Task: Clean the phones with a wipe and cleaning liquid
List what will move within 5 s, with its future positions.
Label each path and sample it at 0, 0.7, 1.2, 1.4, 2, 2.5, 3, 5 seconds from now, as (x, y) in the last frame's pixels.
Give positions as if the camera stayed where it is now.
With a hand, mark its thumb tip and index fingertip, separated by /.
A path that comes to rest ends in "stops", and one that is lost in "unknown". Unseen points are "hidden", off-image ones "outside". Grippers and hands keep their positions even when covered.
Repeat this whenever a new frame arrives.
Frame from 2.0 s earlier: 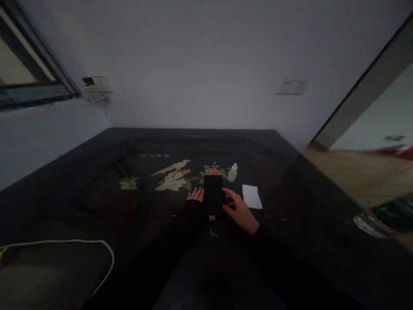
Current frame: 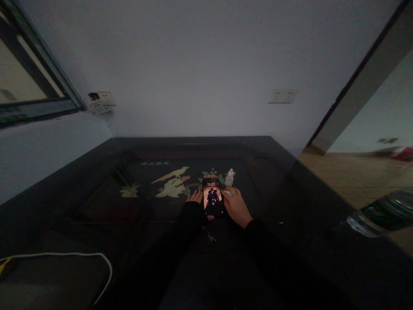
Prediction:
black smartphone: (212, 196) (213, 196) (212, 196) (212, 196) (212, 197) (212, 197) (204, 191) (220, 200)
black phone case with charm: (212, 198) (213, 198) (212, 197) (212, 198) (212, 199) (212, 199) (204, 192) (220, 202)
left hand: (211, 218)/(202, 192) (210, 218)/(202, 192) (210, 218)/(203, 192) (211, 218)/(202, 192) (201, 193)/(199, 185) (201, 179)/(203, 178) unknown
right hand: (227, 198)/(220, 191) (225, 199)/(221, 190) (224, 199)/(220, 191) (224, 199)/(220, 191) (224, 197)/(222, 193) (213, 218)/(219, 193) (219, 204)/(217, 193) (237, 191)/(234, 193)

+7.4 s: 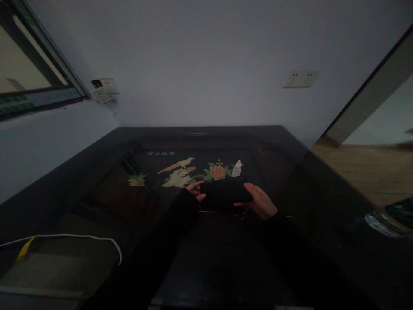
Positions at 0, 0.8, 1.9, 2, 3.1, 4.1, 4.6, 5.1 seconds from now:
black smartphone: (225, 192) (224, 191) hidden hidden (196, 192) stops
black phone case with charm: (227, 190) (223, 178) (219, 194) (219, 192) (217, 190) (211, 178) stops
left hand: (207, 196)/(204, 183) (202, 188)/(197, 182) unknown
right hand: (243, 184)/(238, 185) (239, 188)/(239, 184) (226, 205)/(228, 190) (226, 208)/(226, 194) (225, 204)/(227, 199) (235, 166)/(235, 161) (237, 162)/(236, 161) (237, 162)/(236, 163)

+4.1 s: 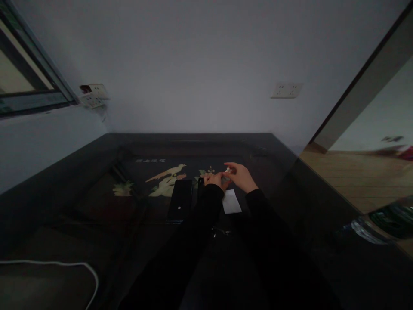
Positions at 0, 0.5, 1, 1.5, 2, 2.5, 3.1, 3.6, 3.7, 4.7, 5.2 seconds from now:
black phone case with charm: (201, 187) (201, 187) (201, 187) (201, 187) (201, 187) (201, 187) (201, 187) (201, 187) (201, 187) (201, 187) (204, 199)
white wipe: (231, 201) (231, 201) (231, 201) (231, 201) (231, 201) (231, 201) (231, 201) (231, 201) (231, 201) (228, 195) (230, 188)
small white bottle cap: (228, 169) (228, 168) (227, 171) (236, 171) (235, 190) (241, 167) (228, 171) stops
left hand: (230, 181)/(225, 177) (229, 182)/(225, 176) (229, 182)/(225, 176) (230, 182)/(226, 175) (230, 182)/(225, 175) (230, 182)/(226, 176) (230, 183)/(226, 176) (229, 183)/(226, 176) (230, 183)/(225, 176) (200, 194)/(197, 193) (201, 195)/(199, 186)
right hand: (225, 173)/(225, 168) (227, 169)/(226, 168) (227, 170)/(225, 170) (240, 168)/(238, 166) (236, 189)/(233, 189) (244, 167)/(242, 164) (229, 171)/(225, 167) (224, 168)/(233, 171) (233, 171)/(239, 176) (225, 194)/(228, 187) (233, 189)/(228, 178)

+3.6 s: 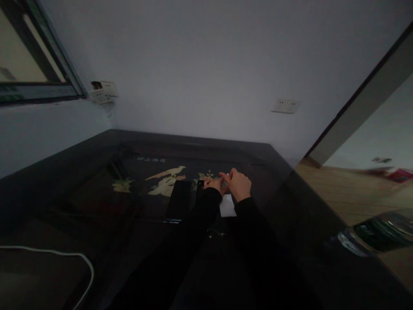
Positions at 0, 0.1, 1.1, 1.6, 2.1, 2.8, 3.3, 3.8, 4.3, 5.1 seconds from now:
black phone case with charm: (199, 189) (199, 189) (199, 189) (202, 201) (205, 202) (205, 204) (193, 191) (197, 194) (202, 198) (201, 198)
white wipe: (227, 206) (227, 206) (225, 198) (229, 191) (199, 205) (199, 202) (196, 215) (206, 207) (210, 213) (206, 224)
left hand: (227, 188)/(224, 181) (228, 188)/(224, 181) (198, 196)/(195, 195) (200, 197)/(198, 188) (192, 191)/(207, 190) (205, 197)/(210, 193) (180, 191)/(198, 185) unknown
right hand: (224, 173)/(231, 177) (232, 177)/(237, 182) (223, 198)/(225, 192) (231, 194)/(227, 183) (207, 212)/(193, 201) (202, 211)/(193, 197) (196, 217)/(190, 208) (208, 207)/(204, 195) (204, 211)/(206, 205) (200, 219)/(199, 218)

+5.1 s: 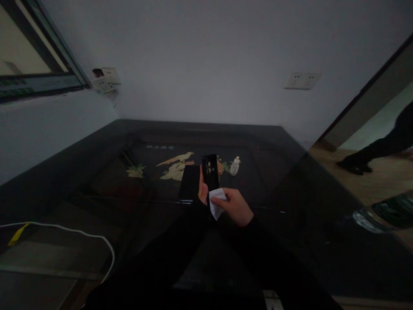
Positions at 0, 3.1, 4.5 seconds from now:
black phone case with charm: (211, 179) hidden (218, 199)
white wipe: (217, 202) (223, 202) (231, 182)
right hand: (211, 198)/(210, 197) (224, 200)/(219, 200) (234, 184)/(229, 179)

